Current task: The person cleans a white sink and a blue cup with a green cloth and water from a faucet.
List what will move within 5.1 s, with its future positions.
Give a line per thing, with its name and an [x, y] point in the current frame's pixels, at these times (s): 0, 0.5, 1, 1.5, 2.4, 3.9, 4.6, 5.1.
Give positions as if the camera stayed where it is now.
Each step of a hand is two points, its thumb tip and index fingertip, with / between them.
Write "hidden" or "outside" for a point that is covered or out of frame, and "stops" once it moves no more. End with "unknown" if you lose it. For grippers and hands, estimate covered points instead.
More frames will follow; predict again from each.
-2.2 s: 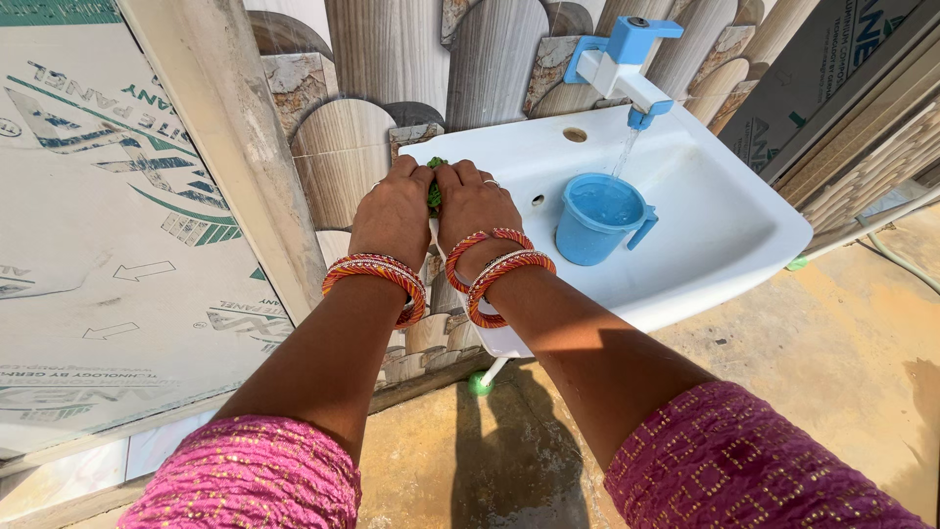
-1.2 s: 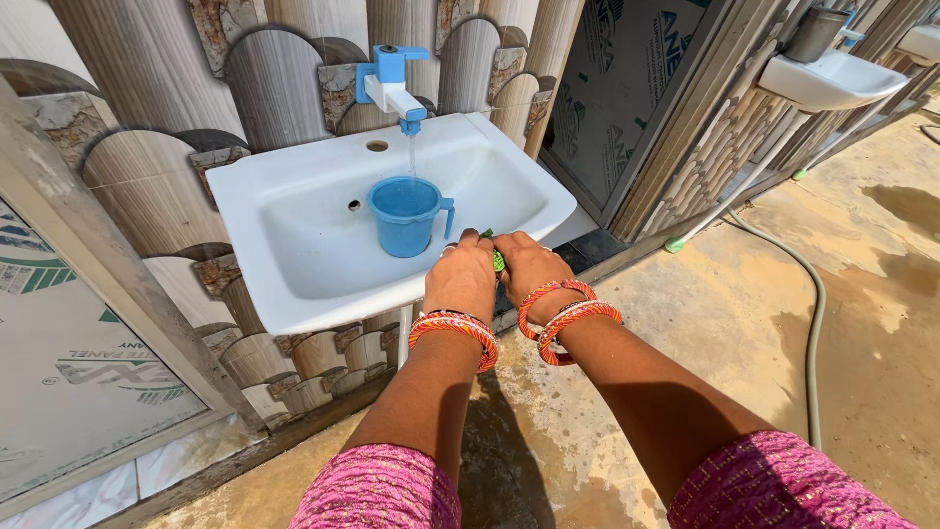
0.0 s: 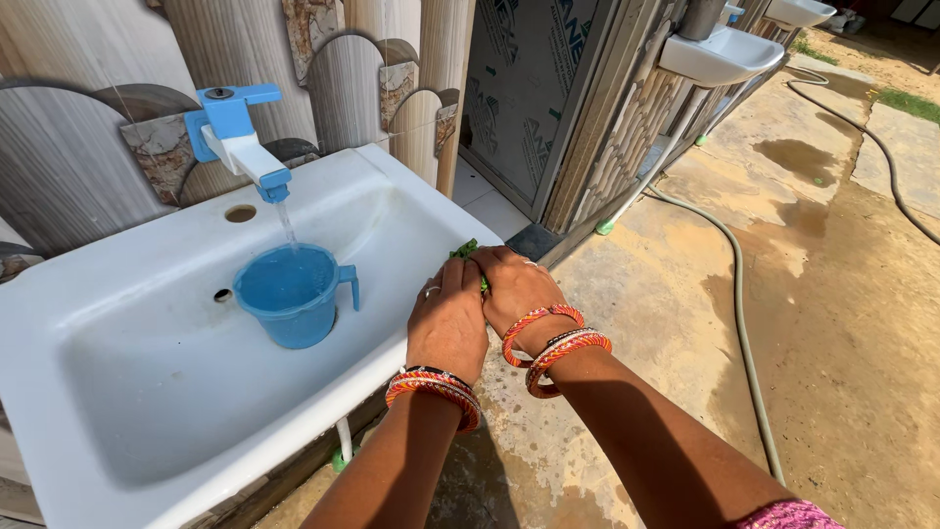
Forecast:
green cloth: [473, 264] [448, 214] [482, 247] [449, 218] [399, 174] [370, 167] [358, 161] [365, 164]
left hand: [469, 307]/[469, 267] [453, 245]/[444, 218] [501, 290]/[475, 245] [451, 211]/[452, 156] [391, 191]/[390, 162] [359, 184]/[352, 162] [349, 175]/[342, 157] [358, 189]/[351, 167]
right hand: [479, 275]/[476, 262] [460, 232]/[442, 203] [494, 267]/[478, 230] [437, 207]/[428, 175] [407, 185]/[394, 163] [389, 168]/[368, 155] [373, 162]/[351, 147] [386, 167]/[364, 154]

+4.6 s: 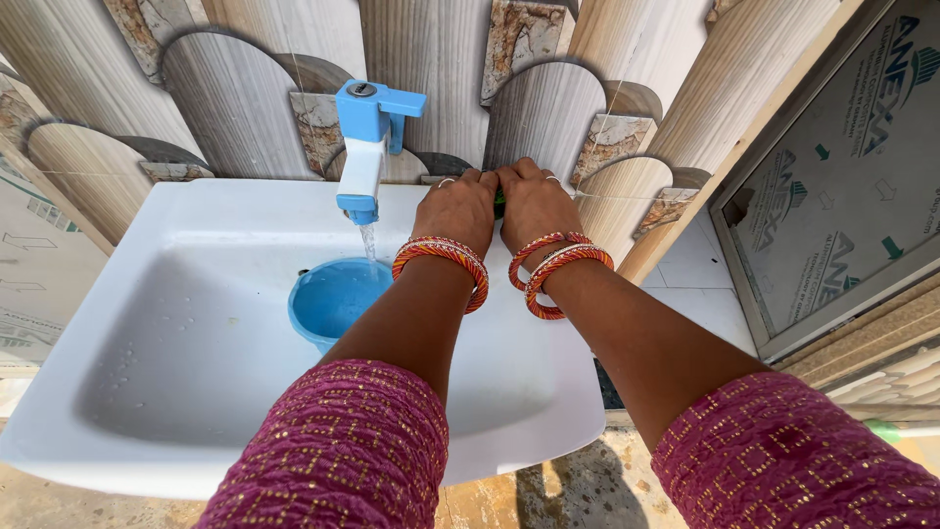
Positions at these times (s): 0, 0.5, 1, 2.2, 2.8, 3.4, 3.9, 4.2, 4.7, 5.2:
green cloth: [498, 198] [498, 207] [487, 196] [507, 232] [523, 216] [518, 208] [522, 222] [519, 212] [521, 207] [521, 218]
left hand: [478, 209]/[484, 188] [475, 229]/[483, 202] [477, 215]/[481, 195] [483, 252]/[490, 233] [504, 239]/[509, 210] [508, 237]/[513, 213] [512, 246]/[519, 213] [506, 239]/[512, 222] [506, 239]/[515, 210] [506, 249]/[514, 226]
right hand: [514, 207]/[501, 180] [518, 221]/[503, 195] [507, 210]/[501, 185] [532, 259]/[506, 221] [546, 238]/[528, 207] [543, 227]/[531, 201] [545, 253]/[531, 212] [544, 241]/[531, 206] [541, 230]/[532, 202] [544, 242]/[534, 217]

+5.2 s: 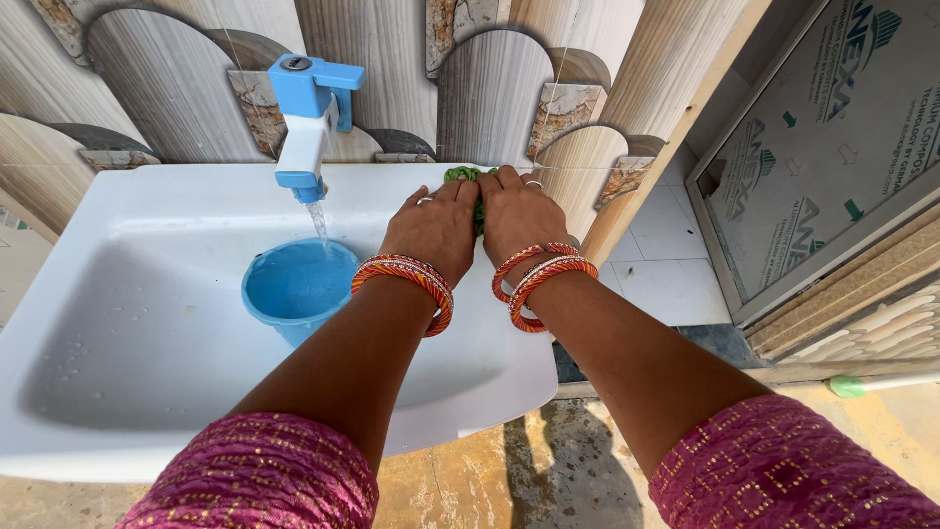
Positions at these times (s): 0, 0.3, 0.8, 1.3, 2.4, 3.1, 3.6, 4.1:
green cloth: [473, 191] [475, 155] [481, 205] [495, 169] [489, 190] [485, 280] [492, 233] [445, 126]
left hand: [457, 223]/[466, 200] [465, 190]/[469, 165] [463, 235]/[470, 213] [475, 184]/[480, 155] [466, 202]/[476, 178] [499, 307]/[458, 239] [476, 290]/[450, 200] [201, 64]/[235, 8]
right hand: [498, 215]/[487, 190] [498, 173]/[493, 156] [510, 238]/[497, 207] [514, 180]/[502, 152] [511, 204]/[501, 186] [502, 225]/[513, 210] [452, 238]/[503, 197] [402, 43]/[447, 81]

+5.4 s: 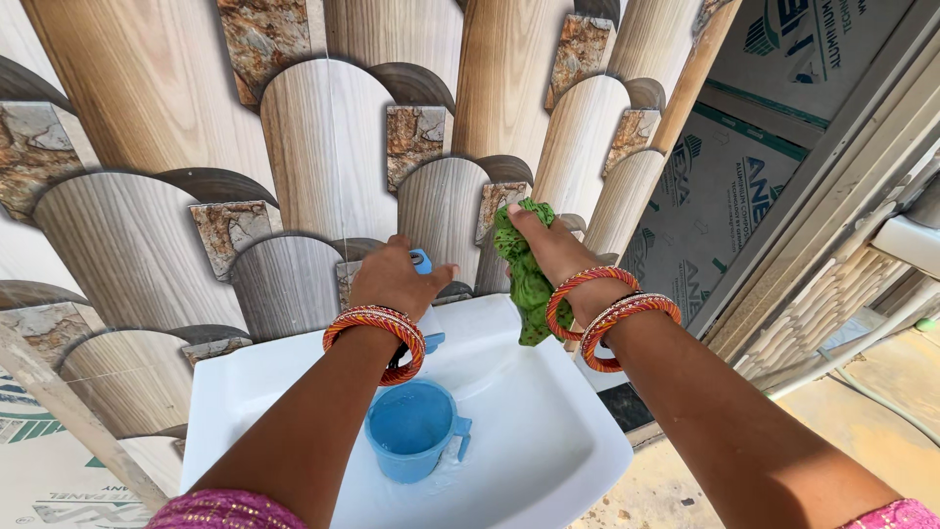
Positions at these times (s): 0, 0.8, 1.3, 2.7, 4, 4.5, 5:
green cloth: [529, 272] [404, 227] [416, 244] [422, 281] [419, 264] [416, 265] [428, 265]
blue faucet handle: [419, 262] [423, 290] stops
left hand: [440, 261]/[408, 242] [385, 240]/[380, 204] [411, 271]/[401, 240] [414, 298]/[405, 271] [404, 277]/[407, 251] [396, 275]/[408, 253] [425, 283]/[421, 255]
right hand: [510, 205]/[513, 237] [413, 230]/[410, 186] [419, 252]/[420, 235] [437, 296]/[433, 270] [431, 273]/[428, 250] [423, 276]/[428, 251] [437, 282]/[441, 259]

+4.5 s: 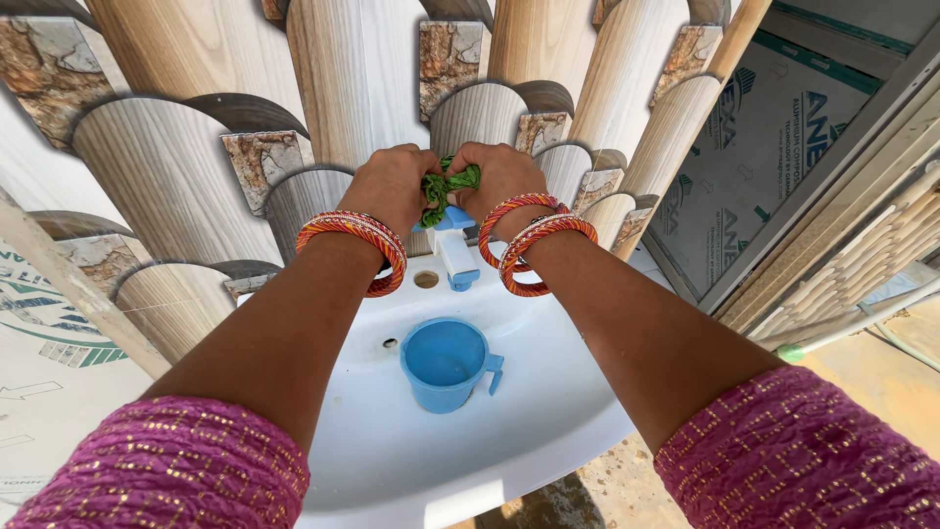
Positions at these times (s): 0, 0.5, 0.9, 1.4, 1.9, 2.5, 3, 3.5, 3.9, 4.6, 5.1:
green cloth: [445, 190] [458, 190] [453, 175] [447, 190] [452, 194] [454, 193] [447, 187] [477, 247] [470, 237] [466, 248] [465, 251]
left hand: [425, 199]/[437, 177] [454, 207]/[450, 180] [440, 198]/[445, 176] [426, 201]/[442, 180] [430, 206]/[446, 186] [427, 211]/[444, 188] [426, 205]/[442, 179] [446, 265]/[443, 243] [441, 218]/[422, 228] [428, 235]/[416, 246] [425, 258]/[419, 271]
right hand: [452, 201]/[457, 176] [466, 208]/[470, 184] [457, 199]/[463, 177] [461, 201]/[460, 180] [462, 207]/[464, 186] [464, 209]/[462, 189] [457, 197]/[457, 178] [479, 253]/[494, 239] [480, 211]/[491, 218] [486, 222]/[512, 216] [486, 229]/[511, 220]

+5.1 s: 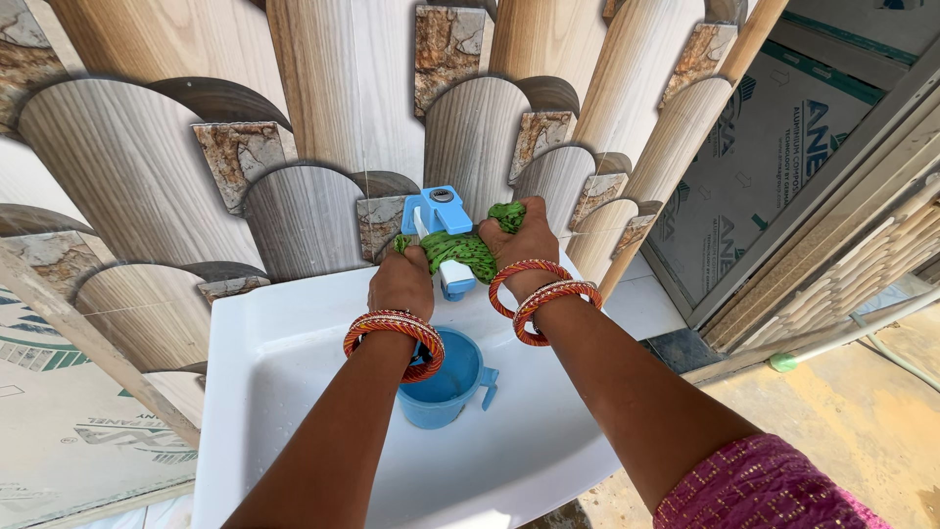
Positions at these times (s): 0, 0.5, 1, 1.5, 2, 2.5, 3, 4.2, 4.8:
green cloth: [461, 251] [463, 237] [464, 249] [466, 258] [479, 264] [470, 250] [459, 243] [465, 248] [558, 228]
left hand: [417, 258]/[410, 270] [418, 233]/[416, 256] [425, 247]/[413, 259] [426, 245]/[411, 255] [437, 231]/[421, 228] [429, 220]/[411, 230] [416, 241]/[398, 250] [414, 250]/[399, 251] [553, 208]/[556, 192]
right hand: [485, 229]/[513, 219] [494, 222]/[521, 201] [493, 240]/[513, 215] [493, 276]/[506, 236] [500, 290]/[512, 251] [490, 273]/[506, 240] [485, 258]/[499, 227] [490, 273]/[504, 242] [558, 159]/[533, 180]

